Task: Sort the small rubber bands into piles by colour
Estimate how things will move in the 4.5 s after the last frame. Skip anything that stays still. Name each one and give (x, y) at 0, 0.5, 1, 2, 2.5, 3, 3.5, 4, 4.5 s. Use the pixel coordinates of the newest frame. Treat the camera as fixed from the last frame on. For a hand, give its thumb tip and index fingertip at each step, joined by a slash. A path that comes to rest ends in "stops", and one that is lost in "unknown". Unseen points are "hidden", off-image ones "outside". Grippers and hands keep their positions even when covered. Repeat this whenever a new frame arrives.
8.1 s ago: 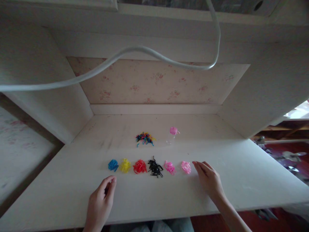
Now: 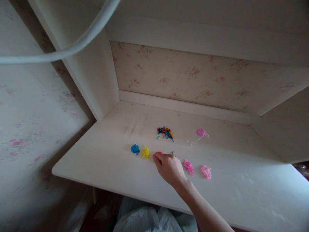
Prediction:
blue rubber band: (158, 137) (158, 137) (153, 137) (142, 137) (133, 148) hidden hidden hidden hidden
right hand: (157, 157)/(157, 162) (171, 171)/(167, 175) (196, 186)/(190, 186) (193, 185)/(187, 183) unknown

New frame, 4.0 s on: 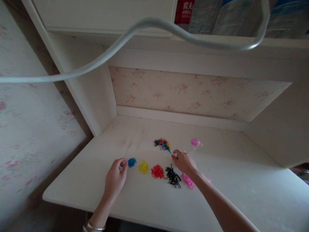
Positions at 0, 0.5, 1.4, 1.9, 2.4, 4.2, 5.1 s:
blue rubber band: (171, 153) (168, 154) (132, 160) hidden hidden hidden hidden
left hand: (127, 163)/(126, 161) (126, 162)/(126, 161) (124, 162)/(126, 162) (126, 164)/(127, 164) (160, 155)/(160, 156) (131, 164)/(129, 163) (128, 162)/(128, 162)
right hand: (175, 155)/(174, 154) (171, 155)/(169, 158) (134, 159)/(135, 163) (177, 183)/(175, 183) (201, 197)/(198, 196) (199, 200)/(196, 198) (167, 153)/(166, 152)

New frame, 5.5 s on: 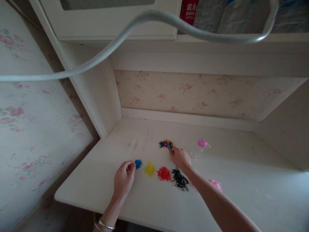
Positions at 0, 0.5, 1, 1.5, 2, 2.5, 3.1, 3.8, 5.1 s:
blue rubber band: (170, 148) (173, 153) (145, 161) hidden hidden hidden hidden hidden hidden
black rubber band: hidden hidden hidden hidden hidden hidden (174, 150) (184, 178) hidden
left hand: (134, 164)/(134, 163) (135, 164)/(134, 164) (133, 164)/(133, 164) (132, 163)/(133, 164) (138, 167)/(137, 167) (176, 155)/(174, 156) (176, 152)/(175, 154) (183, 177)/(181, 180) (146, 179)/(144, 188)
right hand: (171, 151)/(172, 154) (175, 155)/(173, 158) (149, 162)/(148, 166) (147, 163)/(148, 169) (225, 205)/(224, 202) (227, 201)/(222, 201) (227, 201)/(221, 201) (226, 201)/(220, 201) (177, 150)/(176, 153)

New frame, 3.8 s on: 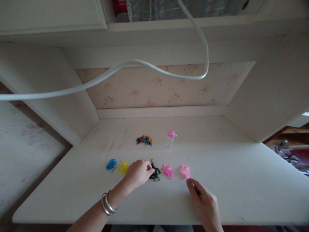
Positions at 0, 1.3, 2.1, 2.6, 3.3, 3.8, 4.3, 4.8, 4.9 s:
left hand: (152, 169)/(151, 172) (114, 179)/(113, 188) (115, 180)/(115, 186) (117, 180)/(117, 187) (144, 151)/(145, 153) (147, 144)/(147, 145) (146, 142)/(146, 144) (142, 140)/(143, 142) (142, 141)/(143, 142)
right hand: (189, 183)/(187, 184) (151, 144)/(151, 147) (155, 167)/(154, 171) (158, 170)/(157, 173) (181, 187)/(181, 186) stops

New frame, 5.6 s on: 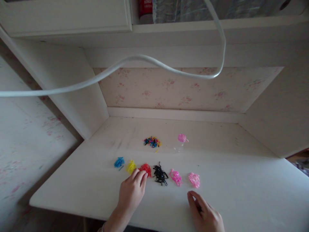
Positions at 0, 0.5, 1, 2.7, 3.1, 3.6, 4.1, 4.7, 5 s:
left hand: (145, 175)/(146, 174) (141, 181)/(143, 177) (126, 175)/(129, 173) (114, 172)/(117, 171) (123, 169)/(123, 168) (157, 150)/(157, 151) (158, 144)/(157, 146) (152, 147)/(150, 151) (147, 147)/(147, 148)
right hand: (190, 198)/(188, 195) (189, 197)/(188, 195) (162, 166)/(162, 167) (159, 175)/(157, 175) (206, 191)/(205, 187) (208, 189)/(205, 184) (207, 187)/(203, 184) stops

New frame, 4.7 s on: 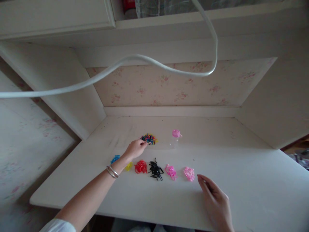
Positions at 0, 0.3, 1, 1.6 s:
yellow rubber band: (147, 144) (142, 144) (125, 161) hidden
left hand: (147, 144)/(146, 148) (142, 145)/(142, 145) (123, 162)/(124, 162) (119, 170)/(120, 170)

